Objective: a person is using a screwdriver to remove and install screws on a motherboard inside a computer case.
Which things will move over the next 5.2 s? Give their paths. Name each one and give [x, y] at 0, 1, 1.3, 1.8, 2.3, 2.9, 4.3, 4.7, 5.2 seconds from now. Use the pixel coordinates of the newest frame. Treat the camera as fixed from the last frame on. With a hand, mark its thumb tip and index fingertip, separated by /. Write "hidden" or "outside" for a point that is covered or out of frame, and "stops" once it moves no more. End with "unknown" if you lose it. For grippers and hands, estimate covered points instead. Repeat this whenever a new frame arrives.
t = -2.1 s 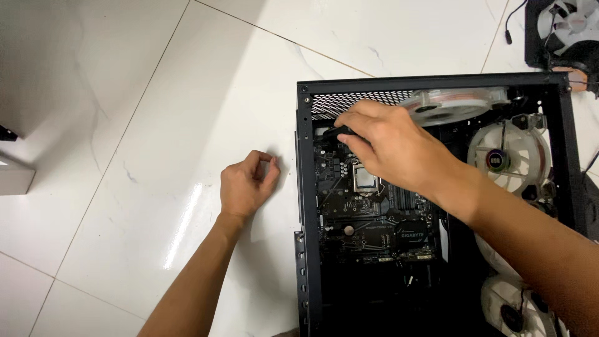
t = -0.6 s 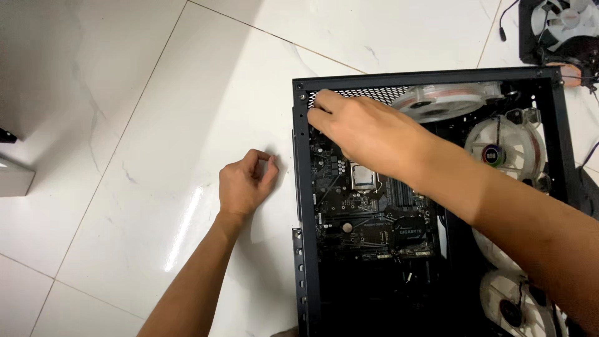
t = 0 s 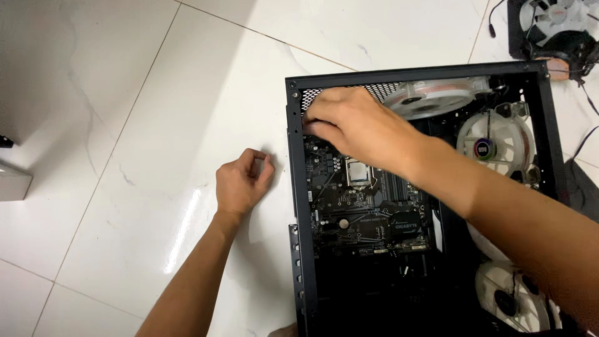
black-handled screwdriver: [313, 124] [315, 118] [313, 120] [310, 120] [313, 116] [313, 120] hidden [399, 131] outside
handful of small black screws: hidden hidden hidden hidden hidden hidden hidden [277, 274] [345, 289]
left hand: [269, 161]/[265, 161] [268, 160]/[264, 162] [269, 160]/[265, 162] [269, 161]/[264, 163] [268, 160]/[264, 163] [268, 161]/[264, 163] [225, 148]/[237, 145] [252, 202]/[326, 174] [299, 201]/[404, 189]
right hand: [315, 125]/[308, 127] [315, 129]/[325, 121] [317, 125]/[308, 120] [318, 125]/[311, 119] [314, 123]/[331, 123] [314, 130]/[326, 128] [331, 131]/[337, 134] [448, 86]/[433, 97] [386, 320]/[361, 297]

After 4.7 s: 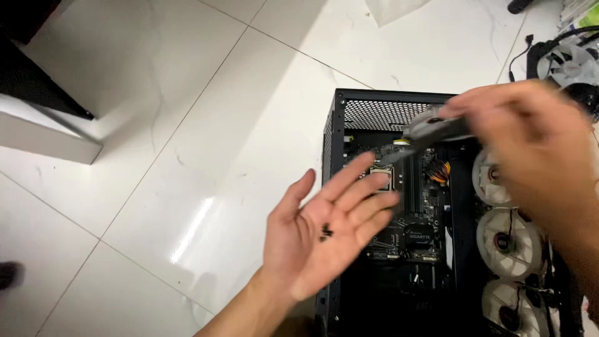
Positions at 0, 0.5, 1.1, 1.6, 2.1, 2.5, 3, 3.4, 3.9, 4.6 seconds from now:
black-handled screwdriver: [432, 136] [464, 297] [459, 300] [448, 317] [459, 317] [451, 302] [498, 291] [512, 299] [513, 300] [541, 311]
handful of small black screws: [326, 232] [379, 251] [380, 258] [383, 261] [384, 263] [386, 270] hidden hidden hidden hidden
single small black screw: hidden hidden hidden hidden hidden [392, 264] [425, 257] [451, 261] [449, 266] hidden
left hand: [313, 173]/[374, 158] [350, 176]/[435, 177] [354, 181]/[444, 184] [354, 184]/[444, 187] [356, 184]/[448, 188] [359, 188]/[449, 190] [417, 240]/[432, 253] [446, 268]/[450, 273] [448, 268]/[456, 283] [426, 311]/[424, 317]
right hand: [476, 103]/[463, 111] [413, 274]/[395, 252] [413, 278]/[395, 257] [395, 291]/[387, 274] [411, 289]/[402, 278] [400, 278]/[399, 265] [445, 272]/[444, 269] [461, 280]/[454, 271] [460, 280]/[453, 272] [509, 294]/[505, 282]

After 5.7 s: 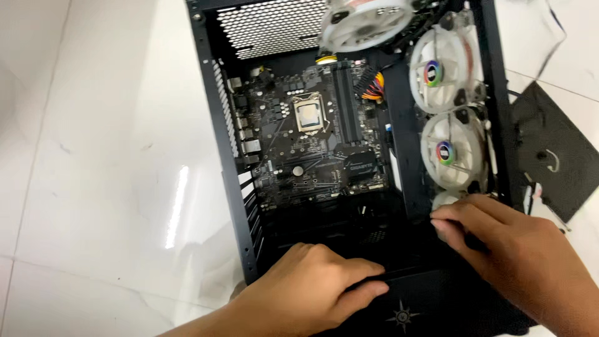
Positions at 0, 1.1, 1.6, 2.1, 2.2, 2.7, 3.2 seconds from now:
black-handled screwdriver: [473, 241] [357, 185] [354, 182] [363, 169] [375, 161] [397, 203] [393, 202]
left hand: [381, 288]/[382, 279] [381, 292]/[374, 284] [382, 292]/[368, 287] [383, 294]/[377, 282] [382, 292]/[370, 286] [379, 295]/[373, 275] [381, 295]/[376, 273]
right hand: [442, 228]/[440, 220] [357, 195]/[346, 187] [361, 192]/[346, 187] [351, 178]/[349, 171] [355, 165]/[357, 169] [384, 207]/[381, 193] [379, 206]/[375, 193]

